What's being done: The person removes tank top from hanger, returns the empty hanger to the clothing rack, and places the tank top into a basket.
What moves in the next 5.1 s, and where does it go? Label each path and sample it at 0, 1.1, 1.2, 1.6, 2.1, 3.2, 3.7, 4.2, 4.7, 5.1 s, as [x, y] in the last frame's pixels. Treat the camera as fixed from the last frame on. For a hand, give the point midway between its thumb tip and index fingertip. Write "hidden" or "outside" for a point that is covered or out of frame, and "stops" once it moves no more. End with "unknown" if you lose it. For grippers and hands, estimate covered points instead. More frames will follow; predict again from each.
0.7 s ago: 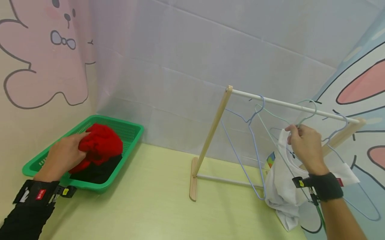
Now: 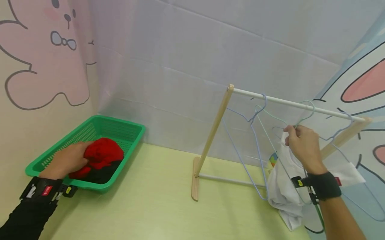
red garment: [101, 155] [102, 156] [103, 156] [102, 157] [106, 156] [94, 160] stops
left hand: [90, 154] [88, 155] [88, 154] [87, 152] [87, 153] [82, 160] [85, 161] [95, 164] [123, 163] [149, 162]
right hand: [287, 129] [283, 133] [284, 133] [285, 134] [290, 141] [337, 147] [339, 146] [331, 145] stops

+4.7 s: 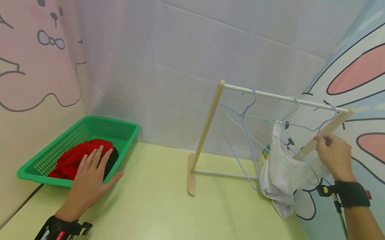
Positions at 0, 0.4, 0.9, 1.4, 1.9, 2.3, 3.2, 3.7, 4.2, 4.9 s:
light blue hanger: [316, 149] [318, 149] [318, 148] [317, 148] [316, 148] [315, 147] [317, 146] [320, 145] [321, 146] [327, 151]
left hand: [117, 162] [144, 161] [162, 156] [183, 152] [197, 149] [204, 146] stops
right hand: [319, 137] [321, 136] [321, 136] [320, 135] [320, 136] [318, 135] [320, 133] [324, 131] [325, 132] [334, 138]

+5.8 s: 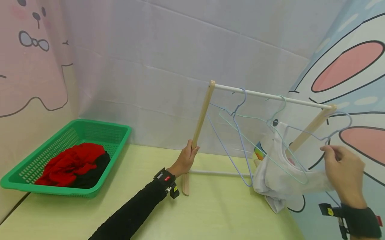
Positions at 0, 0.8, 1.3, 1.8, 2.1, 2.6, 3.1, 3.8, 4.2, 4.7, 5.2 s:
light blue hanger: [317, 159] [313, 171] [309, 181] [306, 192] [305, 195] [302, 200] [301, 201] [302, 200] [301, 201] [300, 200] [298, 199]
left hand: [197, 148] [197, 148] [197, 148] [197, 148] [197, 148] [197, 148] [197, 149] [192, 156] [222, 192] [252, 176] [274, 166]
right hand: [327, 148] [326, 163] [324, 174] [321, 184] [321, 188] [319, 193] [316, 195] [318, 195] [318, 198] [317, 198] [315, 197]

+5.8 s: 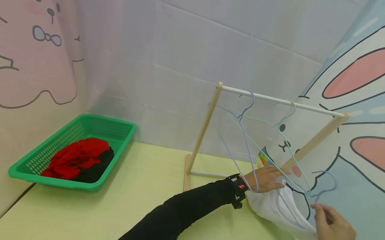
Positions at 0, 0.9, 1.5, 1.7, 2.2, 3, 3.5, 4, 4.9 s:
light blue hanger: [301, 207] [302, 211] [302, 211] [303, 212] [301, 212] [302, 210] [299, 206] [295, 202] [291, 200]
left hand: [286, 179] [270, 178] [265, 178] [262, 176] [259, 175] [256, 178] [256, 188] [258, 198] [268, 228]
right hand: [319, 206] [321, 210] [320, 212] [323, 212] [321, 212] [321, 211] [316, 207] [311, 202] [304, 200]

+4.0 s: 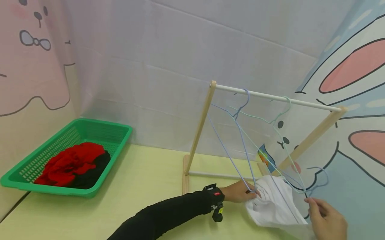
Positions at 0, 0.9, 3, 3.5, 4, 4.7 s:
left hand: [257, 196] [268, 227] outside unknown
right hand: [311, 199] [304, 198] [297, 194] [300, 189] [304, 190] [308, 195]

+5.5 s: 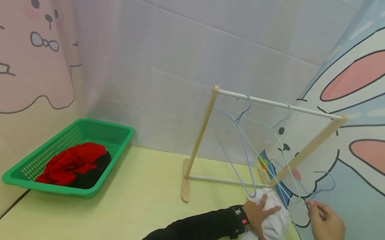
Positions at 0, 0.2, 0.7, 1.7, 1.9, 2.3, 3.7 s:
light blue hanger: [296, 205] [297, 204] [297, 203] [297, 200] [297, 199] [299, 199] [300, 191]
white tank top: [269, 215] [269, 217] [265, 219] [251, 226] [250, 226] [248, 225] [239, 218]
left hand: [273, 224] [271, 227] [265, 229] [252, 224] [250, 222] [249, 220] [236, 212]
right hand: [310, 202] [311, 202] [312, 201] [311, 197] [312, 197] [313, 196] [312, 187]

